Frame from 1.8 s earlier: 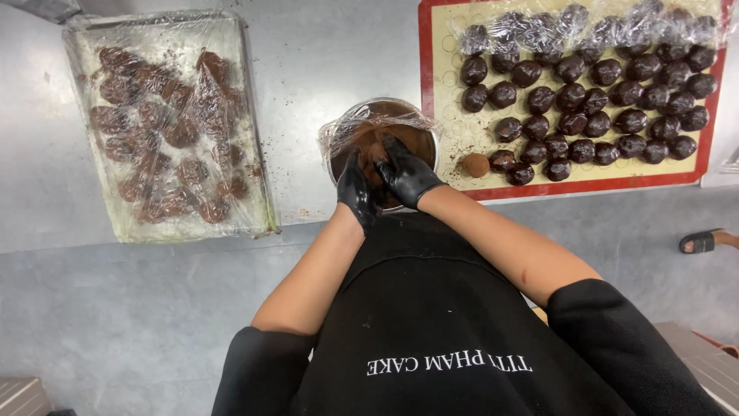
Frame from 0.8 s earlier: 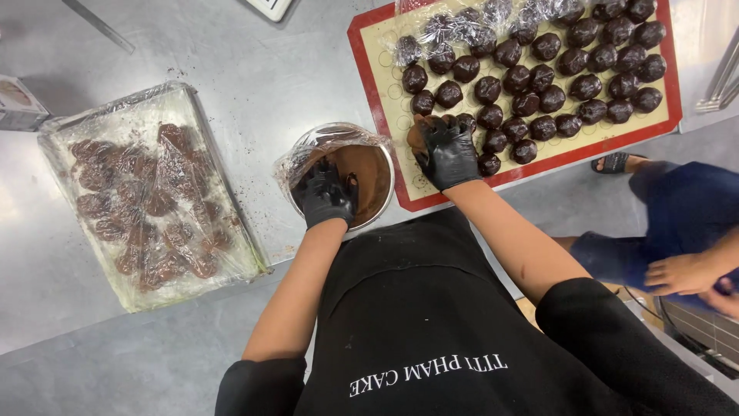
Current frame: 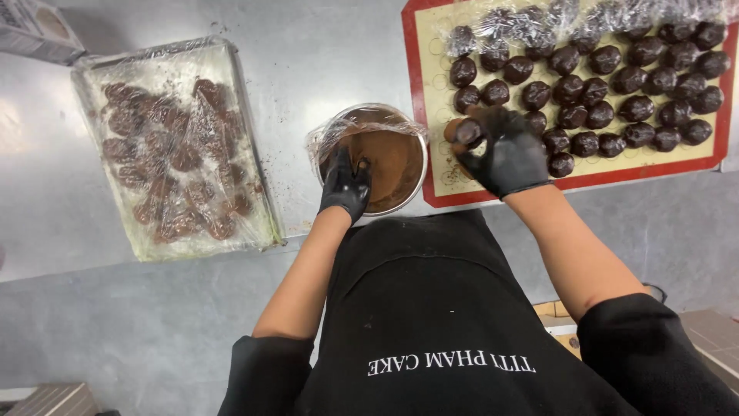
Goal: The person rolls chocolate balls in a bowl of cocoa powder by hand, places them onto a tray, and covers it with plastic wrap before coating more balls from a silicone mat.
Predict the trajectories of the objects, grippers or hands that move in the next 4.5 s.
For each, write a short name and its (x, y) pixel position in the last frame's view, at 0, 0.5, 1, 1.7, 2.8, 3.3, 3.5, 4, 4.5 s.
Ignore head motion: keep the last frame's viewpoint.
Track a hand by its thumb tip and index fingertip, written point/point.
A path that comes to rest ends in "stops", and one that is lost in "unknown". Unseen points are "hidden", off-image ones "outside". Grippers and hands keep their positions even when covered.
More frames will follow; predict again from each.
chocolate ball: (468, 133) (362, 140) hidden hidden (368, 144) (425, 139) (499, 122) (502, 102) (502, 102)
left hand: (364, 165)/(343, 146) (339, 154)/(350, 152) (323, 147)/(341, 141) (329, 144)/(350, 138) (347, 150)/(360, 144) (369, 156)/(365, 143) (386, 163)/(361, 144) (390, 167)/(371, 137) (383, 174)/(368, 146)
right hand: (459, 149)/(472, 119) (356, 152)/(374, 135) (379, 154)/(370, 129) (357, 163)/(358, 143) (360, 169)/(348, 127) (416, 161)/(429, 131) (487, 134)/(511, 100) (501, 175)/(511, 138) (491, 161)/(507, 124)

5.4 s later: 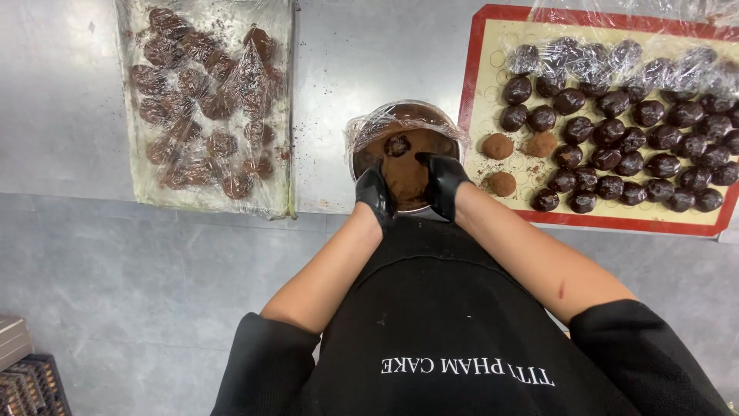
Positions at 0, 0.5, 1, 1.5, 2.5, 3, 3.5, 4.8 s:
chocolate ball: (397, 146) (400, 151) (404, 158) (407, 164) (551, 185) (563, 179) hidden (536, 188)
chocolate ball: (542, 118) (542, 118) (542, 118) (542, 118) (542, 118) (542, 118) (550, 128) (403, 148)
left hand: (379, 158)/(393, 155) (382, 144)/(397, 142) (376, 143)/(394, 134) (378, 154)/(401, 151) (439, 161)/(416, 141) (444, 171)/(425, 149) (436, 173)/(416, 154) (389, 164)/(404, 159)
right hand: (420, 155)/(409, 157) (403, 159)/(415, 143) (393, 179)/(389, 157) (406, 184)/(411, 161) (537, 197)/(568, 172) (551, 179)/(584, 156) (549, 134)/(560, 131) (429, 157)/(416, 160)

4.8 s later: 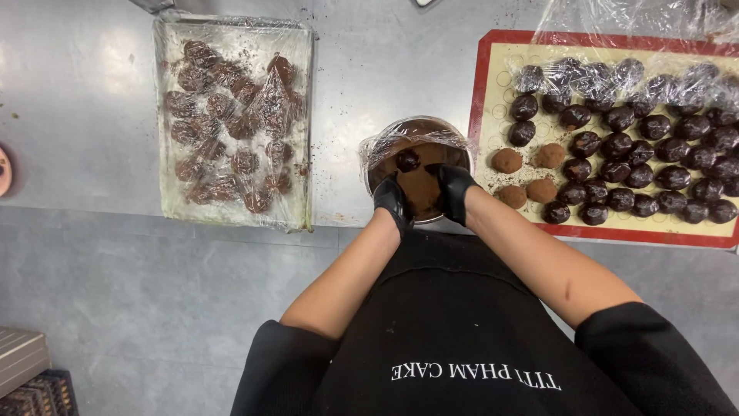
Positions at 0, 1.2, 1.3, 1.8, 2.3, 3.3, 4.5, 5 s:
chocolate ball: (406, 159) (402, 169) (401, 170) (401, 174) (401, 177) (413, 174) (402, 178) (405, 177)
left hand: (393, 175)/(408, 170) (386, 163)/(408, 160) (379, 159)/(402, 158) (379, 159)/(392, 156) (380, 156)/(401, 150) (396, 176)/(408, 173) (383, 164)/(408, 154) (386, 164)/(406, 159)
right hand: (431, 167)/(418, 170) (408, 176)/(412, 160) (412, 179)/(414, 160) (399, 186)/(410, 155) (416, 187)/(415, 171) (411, 194)/(421, 153) (414, 189)/(404, 168) (416, 190)/(410, 170)

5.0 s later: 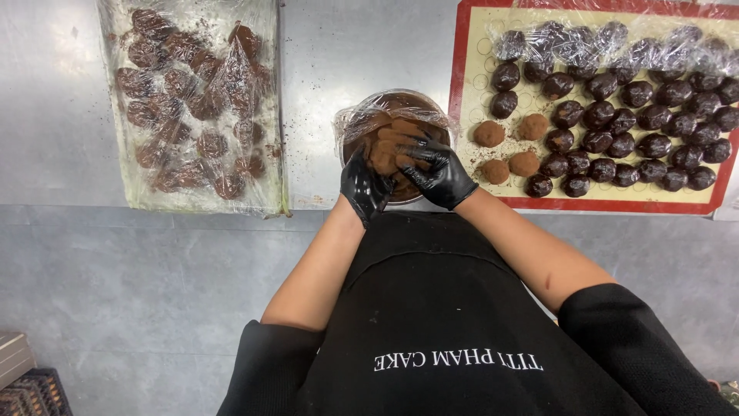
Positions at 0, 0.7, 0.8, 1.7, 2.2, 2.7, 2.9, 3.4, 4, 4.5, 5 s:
chocolate ball: (387, 154) (397, 151) (402, 149) (511, 143) (538, 115) (537, 110) (537, 108) (537, 102) stops
chocolate ball: (503, 104) (503, 104) (503, 104) (503, 104) (503, 104) (519, 126) (532, 127) (397, 139) (397, 140) (398, 142) (446, 134)
left hand: (367, 141)/(387, 134) (369, 155)/(383, 145) (377, 158)/(383, 147) (417, 168)/(404, 151) (428, 169)/(403, 140) (415, 171)/(400, 149) (407, 159)/(392, 140) (381, 140)/(390, 137) (367, 143)/(376, 137) (374, 133)/(393, 131) (375, 150)/(391, 144)
right hand: (398, 167)/(391, 146) (415, 155)/(412, 137) (409, 162)/(412, 141) (494, 154)/(512, 138) (533, 135)/(532, 116) (536, 139)/(532, 109) (533, 147)/(547, 108) (394, 152)/(399, 132) (427, 129)/(415, 130) (395, 147)/(402, 131) (402, 155)/(410, 135)

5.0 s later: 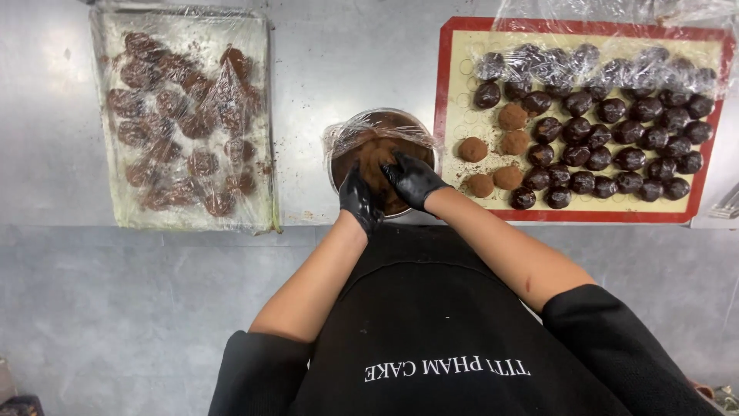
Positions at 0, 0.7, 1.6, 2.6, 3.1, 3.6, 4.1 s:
chocolate ball: (428, 146) (491, 135) (476, 131) stops
chocolate ball: (487, 95) (487, 95) (509, 118) (425, 147) (394, 158) (381, 158) (404, 176)
left hand: (359, 163)/(374, 157) (382, 162)/(388, 155) (367, 163)/(374, 157) (348, 155)/(362, 150) (359, 149)/(382, 148) (356, 156)/(377, 147) (381, 167)/(397, 164)
right hand: (385, 167)/(393, 148) (479, 139)/(500, 119) (493, 123)/(507, 123) (413, 150)/(400, 148) (382, 171)/(392, 146) (387, 182)/(377, 159) (404, 200)/(403, 164)

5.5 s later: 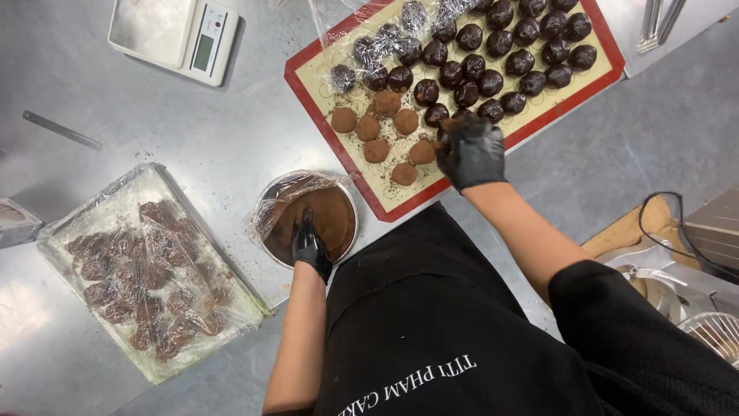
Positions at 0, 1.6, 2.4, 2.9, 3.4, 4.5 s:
chocolate ball: (448, 150) hidden (281, 236) (366, 170) (374, 161) (374, 161)
left hand: (308, 210)/(307, 204) (278, 239)/(290, 221) (263, 248)/(272, 228) (280, 238)/(284, 224) (276, 236)/(280, 224) (270, 247)/(272, 235)
right hand: (436, 144)/(445, 125) (317, 217)/(298, 209) (288, 248)/(283, 239) (363, 192)/(359, 171) (411, 139)/(428, 121) (384, 139)/(392, 116)

